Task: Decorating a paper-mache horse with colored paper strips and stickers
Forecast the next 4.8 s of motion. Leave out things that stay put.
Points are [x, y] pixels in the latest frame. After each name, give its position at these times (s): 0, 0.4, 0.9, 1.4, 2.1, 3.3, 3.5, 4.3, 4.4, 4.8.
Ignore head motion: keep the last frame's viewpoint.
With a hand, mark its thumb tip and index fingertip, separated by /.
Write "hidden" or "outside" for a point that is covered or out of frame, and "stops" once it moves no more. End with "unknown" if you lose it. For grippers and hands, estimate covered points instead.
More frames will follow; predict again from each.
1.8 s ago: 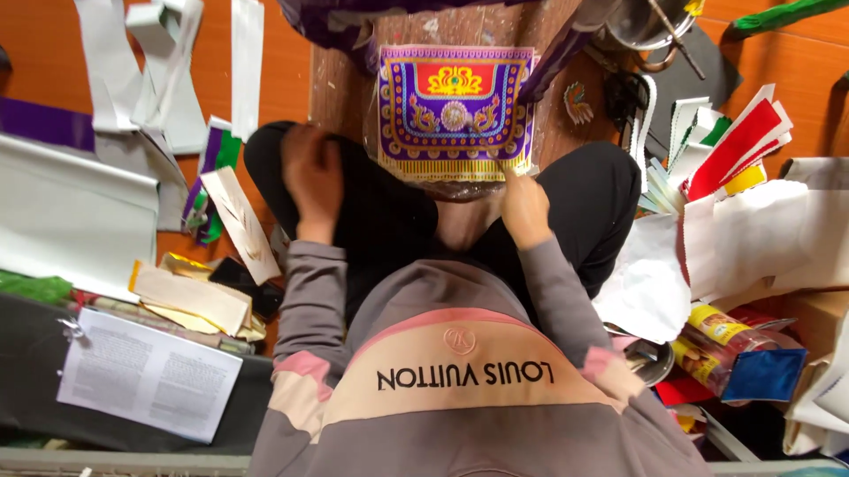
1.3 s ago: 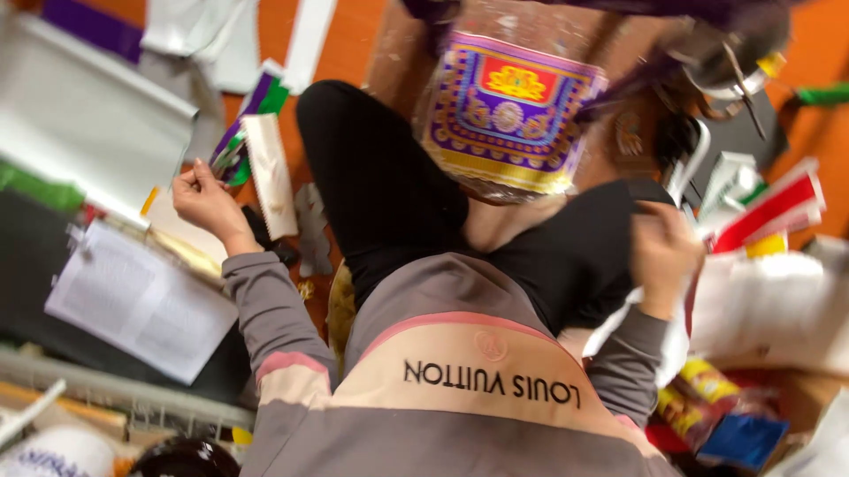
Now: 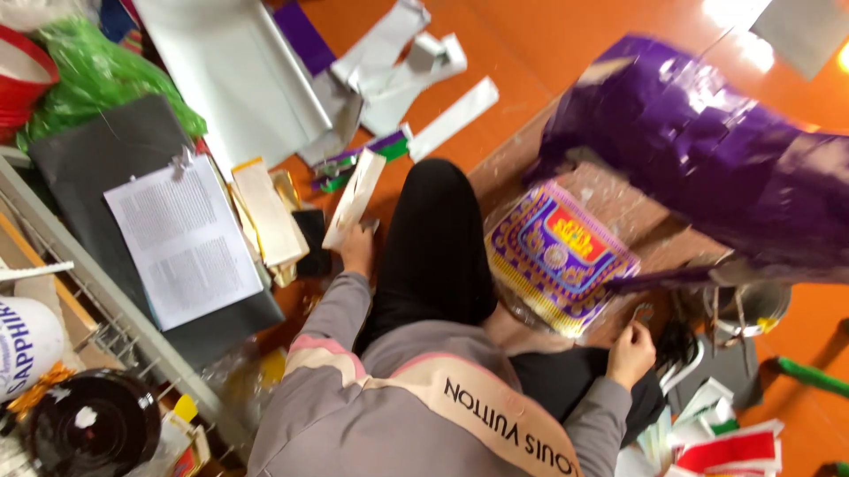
grey scalloped paper cutout: hidden hidden [341, 229] [538, 264] [576, 255] [570, 261] [558, 250] stops
left hand: [368, 232]/[368, 230] [369, 240]/[370, 244] [352, 204]/[358, 196] [539, 258]/[543, 246] [572, 229]/[571, 231] [571, 240]/[588, 232] [546, 227]/[555, 221] [484, 175]/[497, 169] [484, 175]/[498, 169] [493, 173]/[506, 172]
right hand: [631, 324]/[632, 319] [631, 322]/[629, 316] [630, 319]/[629, 313] [553, 277]/[552, 263] [547, 268]/[550, 266] [498, 291]/[520, 278] [501, 291]/[509, 286] [510, 260]/[513, 258] [513, 262]/[515, 259] [559, 250]/[559, 256]

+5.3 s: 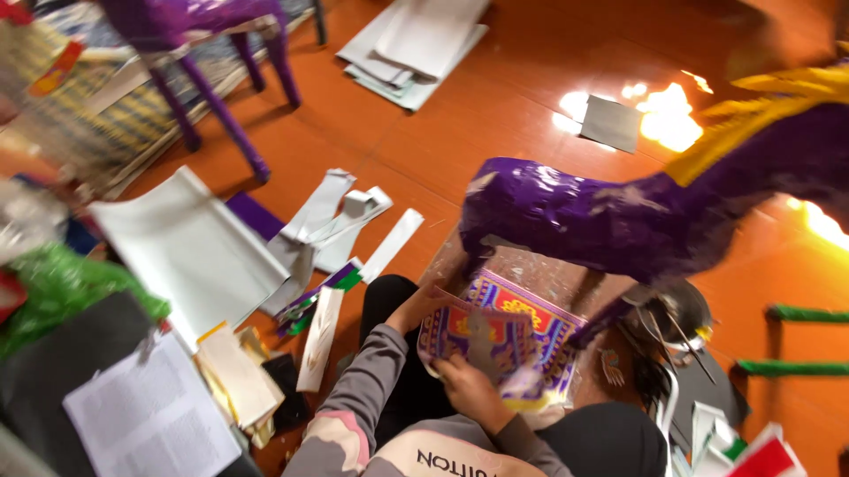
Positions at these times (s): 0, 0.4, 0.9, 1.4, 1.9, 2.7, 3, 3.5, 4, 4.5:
ornate purple and red saddle paper: [480, 342] [458, 357] [484, 318] [529, 310] [530, 282] [546, 263] [555, 264] [559, 265] stops
left hand: [453, 296]/[451, 288] [468, 318]/[477, 319] [449, 249]/[456, 255] [458, 246]/[458, 248] [473, 209]/[466, 209] [476, 212]/[467, 211] [541, 220]/[536, 199] [585, 216]/[574, 187] stops
right hand: [446, 377]/[429, 363] [481, 338]/[483, 303] [570, 344]/[561, 334] [628, 318]/[630, 321] [627, 294]/[626, 298] [645, 271]/[649, 284] [645, 271]/[648, 283] [644, 271]/[648, 284] [635, 263]/[736, 254] [641, 260]/[733, 246]

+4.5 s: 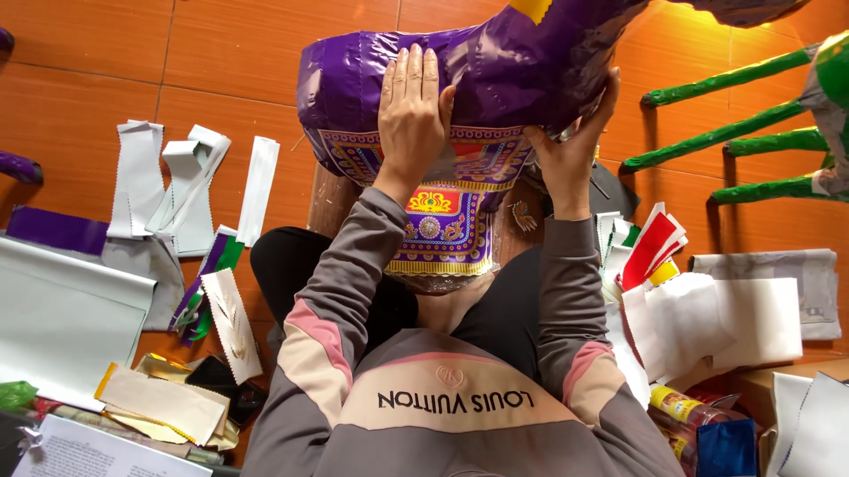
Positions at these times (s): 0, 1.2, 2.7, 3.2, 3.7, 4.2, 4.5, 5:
ornate purple and red saddle paper: [451, 156] [422, 153] stops
fringed purple paper strip: [206, 268] hidden [204, 275] [208, 275] [171, 267] [126, 235] [265, 211] [328, 204]
wooden glue stick: hidden hidden hidden hidden [581, 152] [545, 170] [561, 217] [368, 262]
left hand: [454, 90]/[427, 52] [303, 127]/[270, 77] [227, 240]/[218, 244] [215, 252]/[213, 251] [173, 271]/[169, 268] [120, 247]/[95, 235] [259, 211]/[246, 196] [329, 202]/[321, 174]
right hand: [526, 126]/[616, 74] [536, 210]/[537, 201] [540, 246]/[543, 251] [531, 238]/[534, 240] [551, 177]/[552, 164] [527, 206]/[531, 187] [537, 240]/[530, 228] [434, 266]/[421, 249]

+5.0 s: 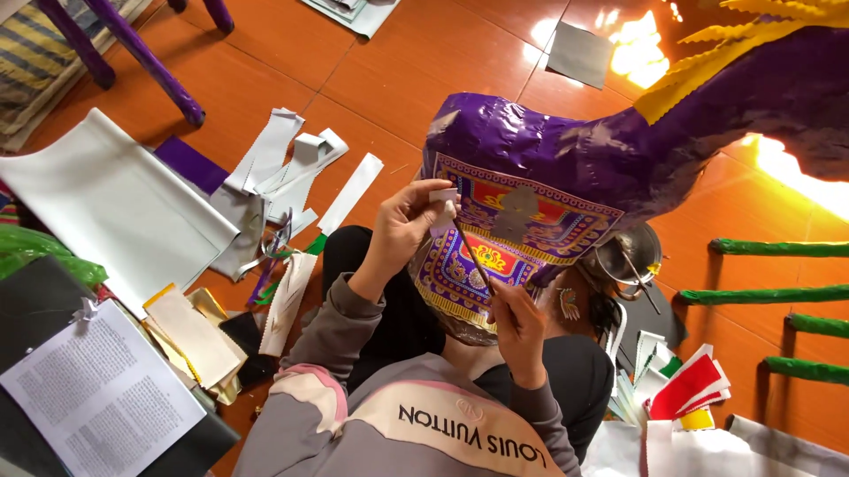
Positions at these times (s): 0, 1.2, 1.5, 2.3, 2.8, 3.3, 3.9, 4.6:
fringed purple paper strip: [443, 209] [475, 216] [475, 219] [369, 220] [373, 234] [364, 233] [358, 230] [357, 227]
wooden glue stick: [472, 254] [509, 260] [562, 278] [623, 260] [631, 263] stops
left hand: [447, 207]/[453, 183] [470, 218]/[479, 193] [469, 221]/[477, 196] [358, 213]/[359, 194] [359, 216]/[363, 202] [347, 215]/[353, 203] [338, 210]/[343, 199] [333, 205]/[336, 195]
right hand: [498, 299]/[494, 278] [510, 297]/[506, 279] [529, 291]/[531, 280] [598, 281]/[598, 289] [476, 139]/[482, 118] [491, 103]/[520, 108] [417, 258]/[416, 235] [427, 207]/[443, 199]

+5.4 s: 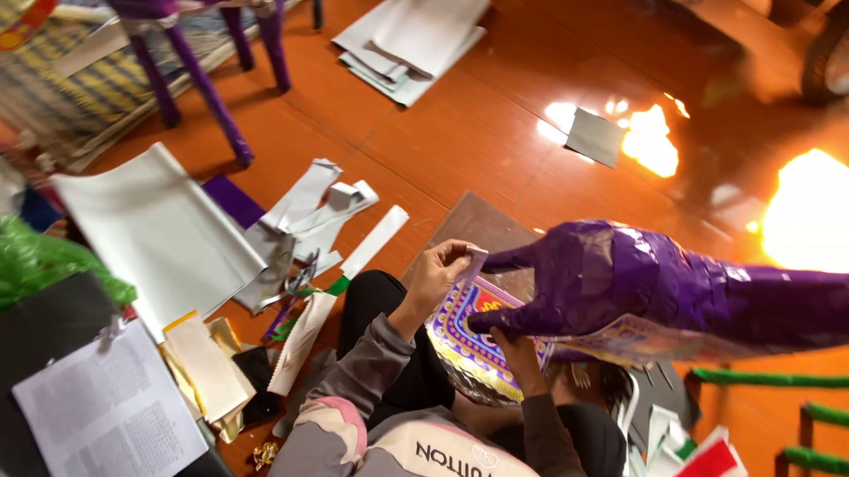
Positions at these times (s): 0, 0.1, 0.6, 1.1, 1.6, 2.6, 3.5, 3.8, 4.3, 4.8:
purple paper-mache horse with yellow mane: [657, 291] [664, 298] [662, 303] [676, 318] [681, 319] [674, 309] [631, 278] [576, 269] [584, 251] [585, 236]
fringed purple paper strip: [471, 265] [488, 270] [557, 272] [630, 279] [638, 291] [623, 288] hidden hidden hidden hidden
left hand: [474, 258]/[480, 247] [491, 261]/[496, 251] [550, 271]/[560, 259] [617, 285]/[632, 277] [631, 311]/[648, 298] [601, 294]/[634, 286] [457, 315]/[458, 286] [445, 282]/[444, 271] [462, 279]/[457, 269] [443, 276]/[439, 246]
right hand: [488, 329]/[489, 333] [491, 333]/[494, 338] [504, 343]/[506, 346] [511, 350]/[512, 358] [513, 365]/[517, 360] [509, 342]/[511, 347] [458, 317]/[462, 313] [532, 371]/[546, 376] [565, 334]/[577, 324] [553, 355]/[567, 346]

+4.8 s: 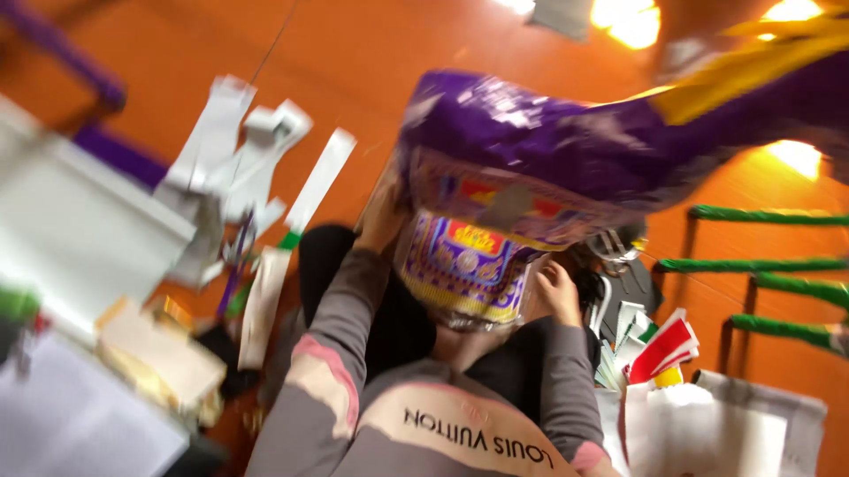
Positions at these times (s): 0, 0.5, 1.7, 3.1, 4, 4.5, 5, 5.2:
left hand: [408, 207]/[398, 173] [328, 232]/[325, 237] [438, 269]/[450, 258] [340, 209]/[389, 198] [346, 256]/[380, 240] [429, 313]/[434, 292] [450, 323]/[448, 323] [451, 327]/[450, 327]
right hand: [532, 272]/[545, 260] [577, 305]/[579, 302] [603, 412]/[602, 411] [575, 399]/[576, 396] [575, 319]/[571, 314] [631, 380]/[631, 376] [632, 473]/outside [620, 457]/[632, 459]

